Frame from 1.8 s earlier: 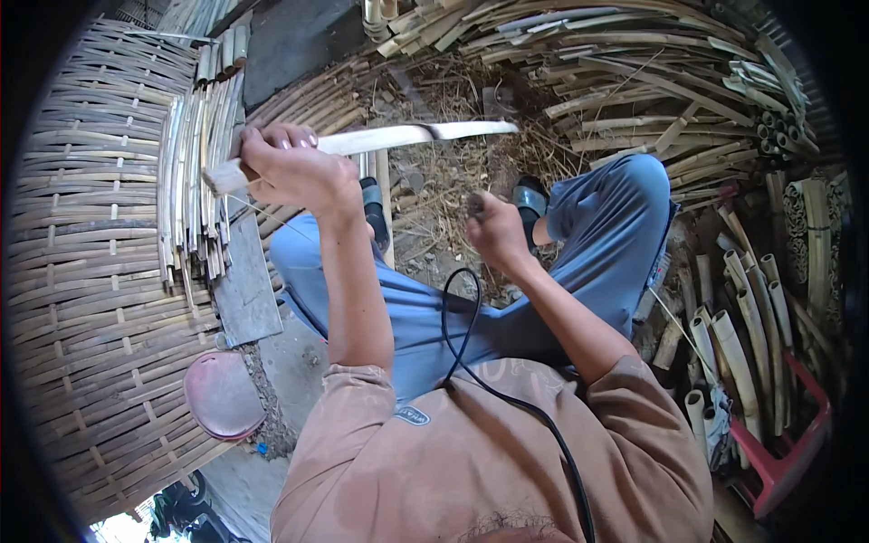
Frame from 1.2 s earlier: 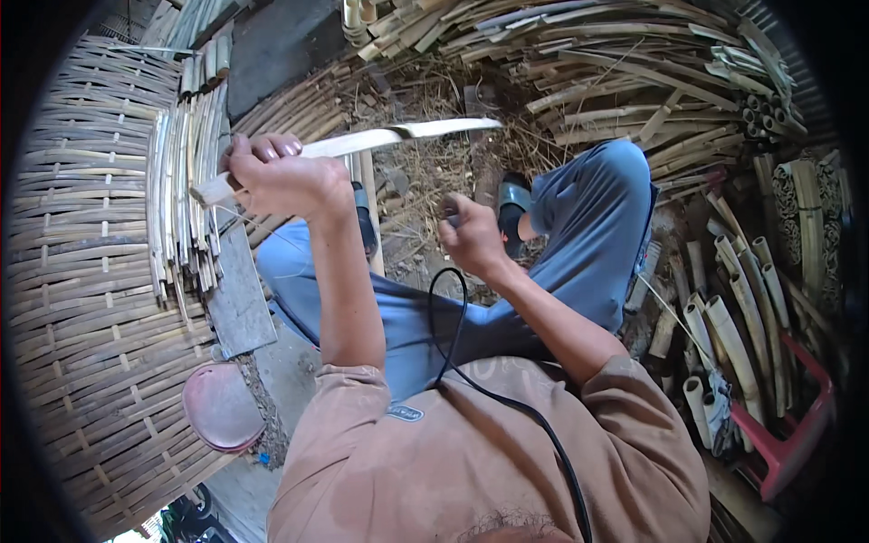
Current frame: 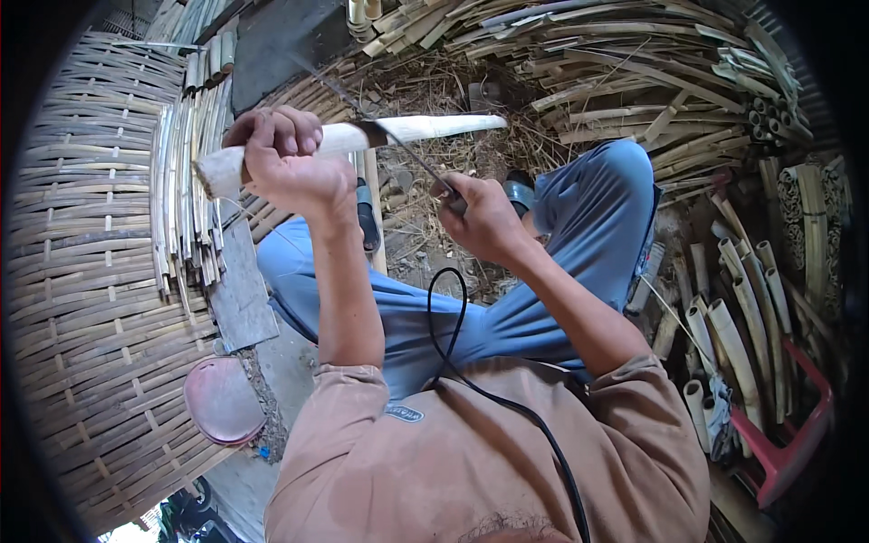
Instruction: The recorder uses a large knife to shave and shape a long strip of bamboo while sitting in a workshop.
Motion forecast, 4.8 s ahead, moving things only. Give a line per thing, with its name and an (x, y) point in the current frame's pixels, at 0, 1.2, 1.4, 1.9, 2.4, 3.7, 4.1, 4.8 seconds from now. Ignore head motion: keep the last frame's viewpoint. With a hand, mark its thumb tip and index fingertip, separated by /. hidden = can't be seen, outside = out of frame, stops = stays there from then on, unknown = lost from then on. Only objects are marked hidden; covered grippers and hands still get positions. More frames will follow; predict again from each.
large knife with pale handle: (407, 152) (422, 137) (392, 123) (431, 121) (466, 125) (300, 133) (401, 126) (424, 136)
bamboo strip with dark patch: (350, 136) (343, 126) (334, 119) (334, 123) (340, 103) (332, 108) (339, 113) (340, 139)
left hand: (260, 119)/(274, 139) (191, 177)/(233, 144) (188, 163)/(223, 141) (183, 155)/(201, 155) (225, 121)/(201, 120) (233, 125)/(212, 123) (222, 142)/(206, 140) (191, 168)/(193, 176)
right hand: (460, 203)/(459, 193) (437, 193)/(443, 187) (436, 186)/(440, 177) (456, 175)/(460, 170) (467, 143)/(470, 154) (318, 159)/(325, 177) (412, 146)/(415, 158) (442, 178)/(446, 151)

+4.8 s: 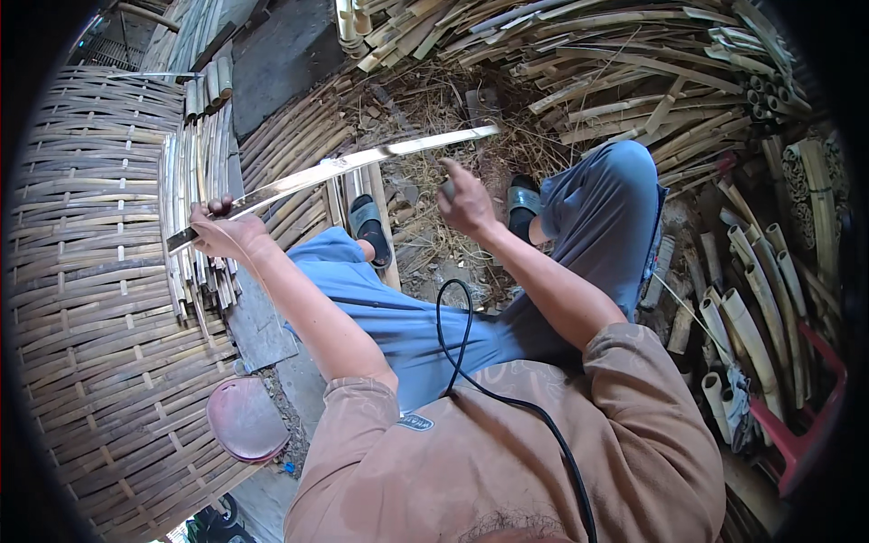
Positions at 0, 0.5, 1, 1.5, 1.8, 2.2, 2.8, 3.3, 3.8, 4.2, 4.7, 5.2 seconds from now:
large knife with pale handle: (424, 152) (478, 159) (510, 152) (383, 81) (399, 18) (521, 37) (463, 195) (448, 183) (474, 192) (441, 191) (432, 183) (428, 184)
bamboo strip with dark patch: (339, 164) (339, 177) (328, 171) (234, 151) (338, 11) (447, 41) (266, 197) (279, 199) (292, 201) (290, 206) (296, 204) (295, 212)
left hand: (197, 204)/(200, 212) (200, 230)/(206, 233) (195, 217)/(192, 218) (77, 255)/(51, 167) (137, 124)/(108, 97) (332, 161)/(348, 146) (218, 192)/(216, 192) (265, 177)/(261, 183) (264, 186)/(262, 190) (265, 191)/(265, 198) (263, 198)/(258, 203) (260, 204)/(255, 215)
right hand: (444, 192)/(447, 165) (487, 194)/(494, 191) (502, 179)/(508, 181) (395, 153)/(398, 126) (372, 90)/(380, 69) (465, 24)/(474, 32) (452, 208)/(455, 221) (450, 215)/(456, 199) (478, 217)/(485, 214) (461, 220)/(463, 211) (451, 209)/(451, 202) (463, 213)/(460, 207)

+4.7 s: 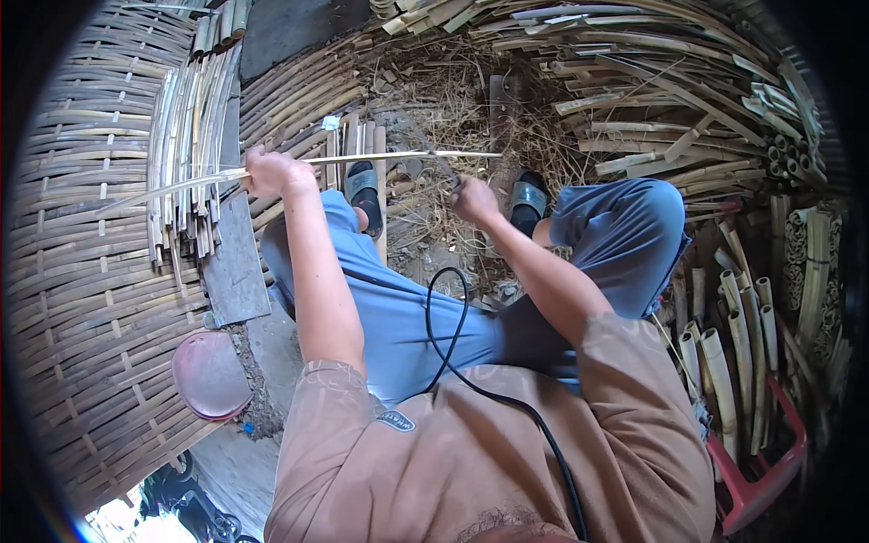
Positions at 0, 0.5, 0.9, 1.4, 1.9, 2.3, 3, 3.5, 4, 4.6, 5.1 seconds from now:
large knife with pale handle: (443, 163) (437, 163) (472, 169) (492, 176) (511, 172) (509, 176) (396, 156) (400, 154) (393, 146) (436, 50) outside
bamboo strip with dark patch: (296, 163) (293, 170) (283, 160) (273, 167) (282, 166) (283, 157) (288, 147) (290, 146) (286, 143) (285, 72) (312, 89)
left hand: (262, 151)/(255, 156) (257, 157)/(250, 168) (264, 144)/(259, 145) (257, 155)/(255, 155) (262, 154)/(260, 153) (260, 140)/(261, 143) (263, 127)/(264, 131) (266, 128)/(269, 133) (269, 124)/(266, 128) (373, 104)/(334, 75) (400, 123)/(387, 105)
right hand: (457, 193)/(458, 186) (468, 199)/(466, 192) (481, 194)/(488, 187) (492, 201)/(501, 200) (510, 203)/(519, 206) (509, 207)/(516, 206) (439, 199)/(442, 193) (434, 196)/(437, 188) (425, 194)/(429, 186) (430, 122)/(426, 107) (305, 48)/(329, 16)

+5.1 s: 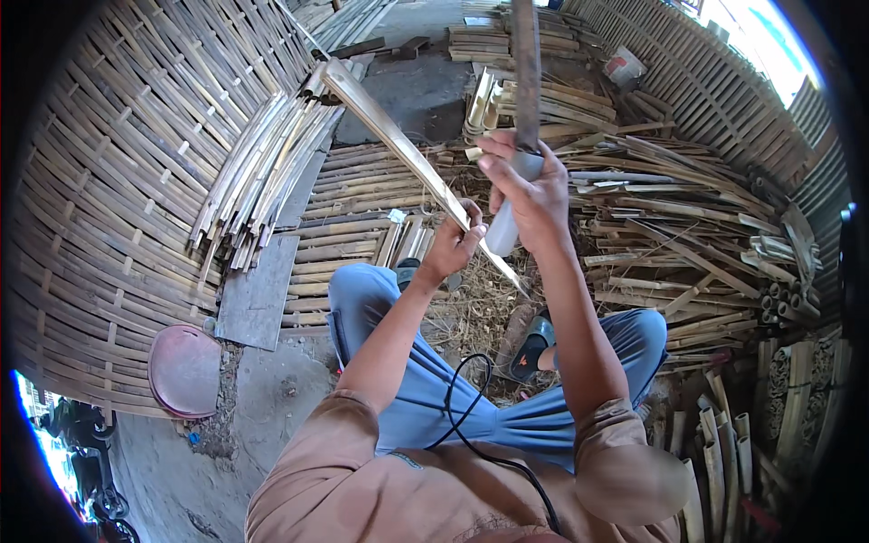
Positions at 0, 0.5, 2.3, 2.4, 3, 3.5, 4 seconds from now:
large knife with pale handle: (525, 115) (479, 90) (410, 67) (408, 69) (416, 76) (461, 46) (411, 62)
bamboo strip with dark patch: (432, 179) (432, 169) (385, 115) (384, 116) (397, 121) (447, 163) (459, 177)
left hand: (481, 231)/(478, 214) (480, 233)/(482, 211) (495, 213)/(482, 196) (492, 211)/(479, 195) (493, 216)/(476, 199) (480, 203)/(466, 191) (483, 205)/(471, 193)
right hand: (484, 156)/(493, 142) (436, 141)/(444, 117) (363, 124)/(381, 88) (365, 121)/(381, 87) (378, 136)/(392, 105) (396, 98)/(416, 70) (371, 102)/(380, 80)

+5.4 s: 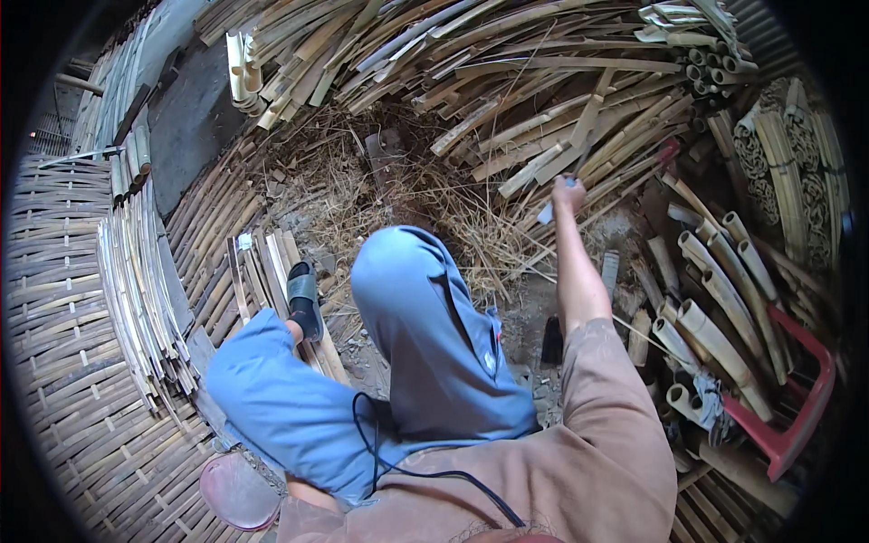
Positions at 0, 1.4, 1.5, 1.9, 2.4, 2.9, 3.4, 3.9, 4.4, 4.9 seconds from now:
large knife with pale handle: (577, 166) (611, 193) (610, 178) (600, 156) (635, 152) (649, 264) (682, 294) (723, 294) (711, 312) (495, 195)
wide tan bamboo strip: (588, 118) (588, 118) (588, 118) (588, 118) (650, 126) (675, 258) (732, 391) (737, 296) outside (227, 206)
right hand: (559, 174)/(563, 177) (582, 208)/(589, 204) (583, 191)/(592, 188) (579, 164)/(586, 169) (611, 164)/(614, 165) (619, 281)/(622, 279) (657, 306)/(654, 282) (697, 311)/(694, 278) (680, 329)/(683, 302) (490, 256)/(493, 251)

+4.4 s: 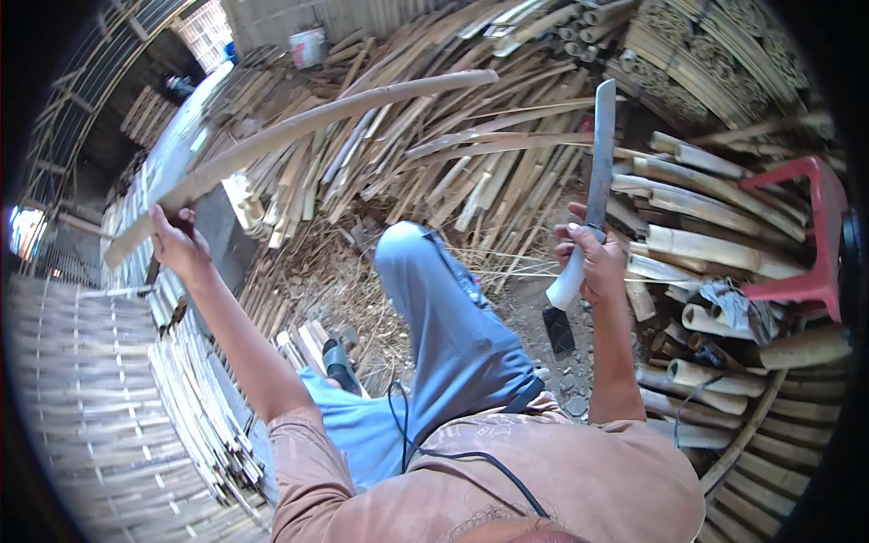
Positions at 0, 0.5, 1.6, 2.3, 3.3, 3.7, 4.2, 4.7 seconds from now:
large knife with pale handle: (597, 197) (379, 204) (393, 249) (392, 267) (383, 285) (345, 268) (310, 328) (318, 326)
wide tan bamboo strip: (292, 129) (256, 281) (254, 349) (249, 341) (236, 346) (232, 354) stops
left hand: (153, 205)/(165, 202) (203, 339)/(215, 339) (198, 383)/(207, 383) (179, 358)/(182, 345) (178, 359)/(184, 343) (166, 368)/(166, 351) stops
right hand: (573, 225)/(572, 207) (392, 237)/(398, 237) (407, 275)/(412, 277) (413, 288)/(419, 275) (404, 297)/(417, 292) (384, 289)/(390, 285) (355, 335)/(351, 321) (374, 340)/(366, 326)

